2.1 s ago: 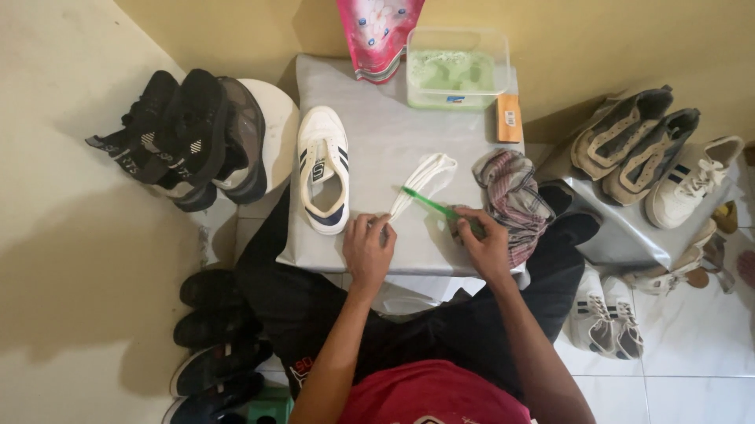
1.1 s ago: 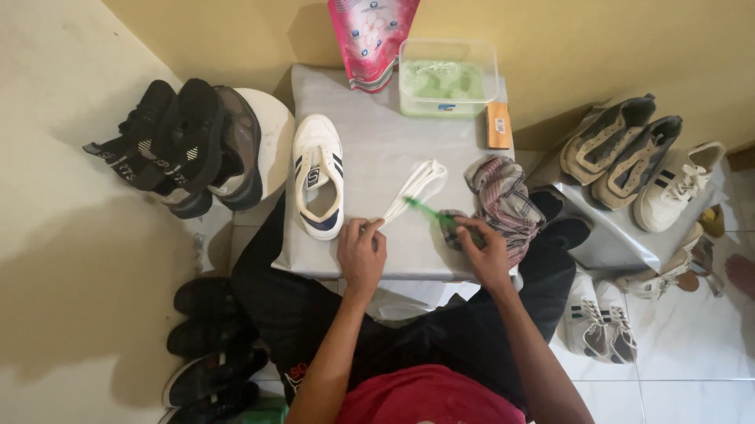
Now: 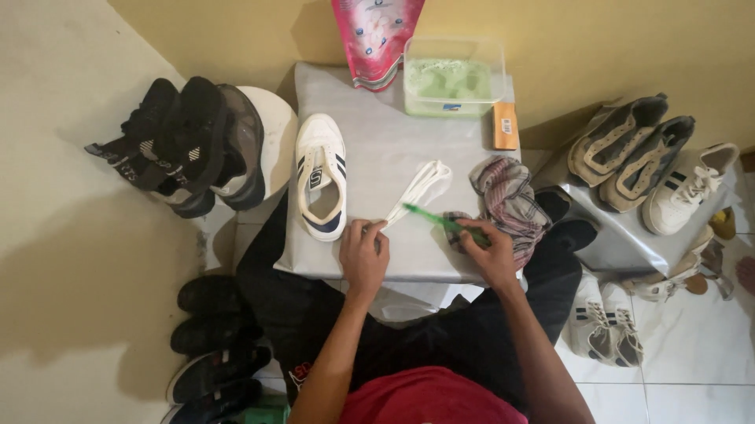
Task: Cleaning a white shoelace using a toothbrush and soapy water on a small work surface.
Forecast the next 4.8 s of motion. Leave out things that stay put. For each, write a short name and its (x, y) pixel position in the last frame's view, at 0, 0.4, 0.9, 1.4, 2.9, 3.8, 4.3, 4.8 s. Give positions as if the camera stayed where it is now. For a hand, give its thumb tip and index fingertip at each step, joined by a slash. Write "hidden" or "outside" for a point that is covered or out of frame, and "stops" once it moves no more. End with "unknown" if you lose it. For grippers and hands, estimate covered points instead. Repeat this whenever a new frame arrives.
green toothbrush: (441, 221) (442, 226) (442, 215) (463, 203) (453, 204) (454, 202) (433, 228) (435, 225)
right hand: (458, 235)/(458, 226) (463, 240)/(459, 229) (463, 231)/(458, 219) (484, 224)/(476, 212) (477, 218)/(468, 208) (477, 220)/(468, 209) (461, 243)/(459, 236) (464, 241)/(461, 236)

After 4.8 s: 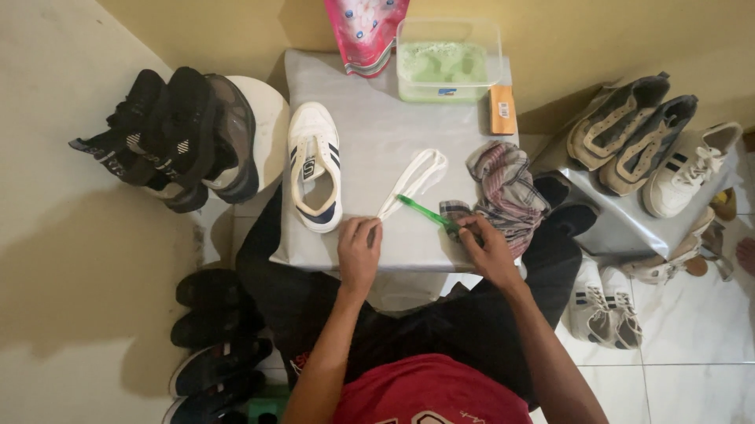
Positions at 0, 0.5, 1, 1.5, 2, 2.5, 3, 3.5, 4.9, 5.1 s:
right hand: (462, 231)/(459, 226) (460, 232)/(456, 220) (454, 235)/(447, 224) (452, 235)/(446, 223) (451, 235)/(445, 225) (452, 233)/(445, 223) (453, 231)/(446, 223) (452, 229)/(446, 222) (452, 229)/(444, 217) (455, 221)/(447, 208)

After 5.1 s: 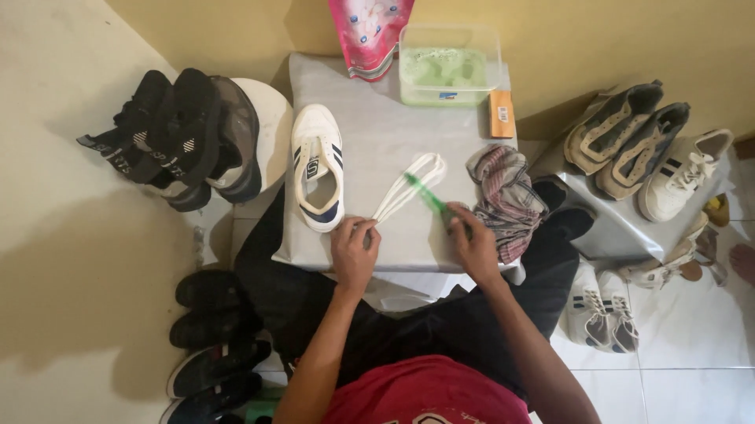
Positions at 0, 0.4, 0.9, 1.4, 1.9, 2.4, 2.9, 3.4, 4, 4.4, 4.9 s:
green toothbrush: (433, 201) (434, 218) (442, 215) (427, 221) (424, 224) (441, 209) (449, 203) (453, 198) (434, 209) (453, 155) (427, 137)
right hand: (452, 222)/(444, 208) (458, 233)/(451, 222) (464, 230)/(456, 217) (452, 232)/(444, 222) (449, 237)/(442, 227) (462, 227)/(455, 213) (471, 221)/(463, 210) (474, 215)/(465, 204) (457, 220)/(448, 209) (471, 180)/(465, 174) (429, 151)/(441, 153)

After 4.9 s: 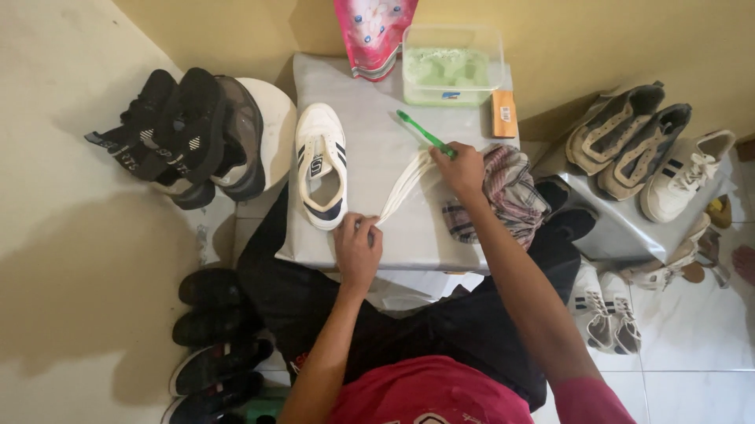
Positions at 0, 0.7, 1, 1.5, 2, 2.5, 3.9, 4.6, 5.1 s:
green toothbrush: (429, 137) (442, 141) (442, 174) (435, 202) (449, 201) (464, 159) (440, 138) (445, 138) (435, 147)
white shoelace: (406, 181) (406, 182) (409, 181) (419, 178) stops
left hand: (371, 225)/(379, 222) (383, 227)/(379, 217) (401, 211)/(391, 199) (400, 205)/(398, 204) stops
right hand: (431, 150)/(443, 153) (463, 151)/(460, 154) (465, 194)/(461, 192) (450, 210)/(449, 212) (471, 210)/(469, 211) (465, 177)/(473, 176) (447, 166)/(450, 167) (452, 169)/(458, 162) (448, 163)/(459, 158)

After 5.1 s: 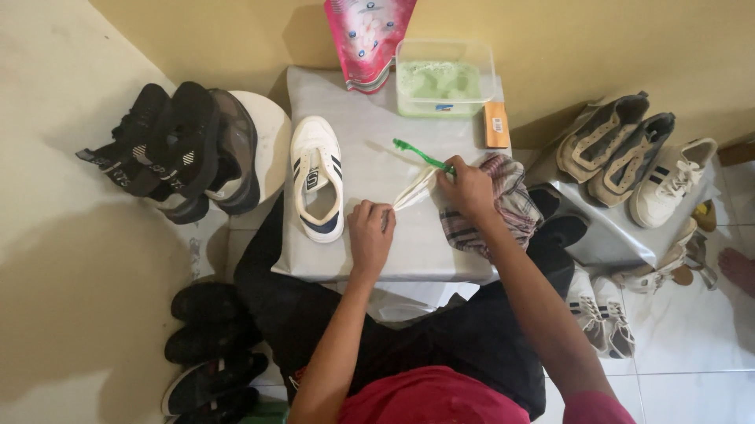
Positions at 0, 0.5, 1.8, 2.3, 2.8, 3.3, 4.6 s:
green toothbrush: (426, 158) (427, 161) (444, 135) (441, 207) (427, 218) (435, 214) (441, 197)
right hand: (439, 173)/(450, 168) (438, 179)/(446, 169) (444, 159)/(446, 171) (454, 222)/(456, 219) (445, 231)/(446, 225) (454, 226)/(459, 227) (465, 207)/(466, 203)

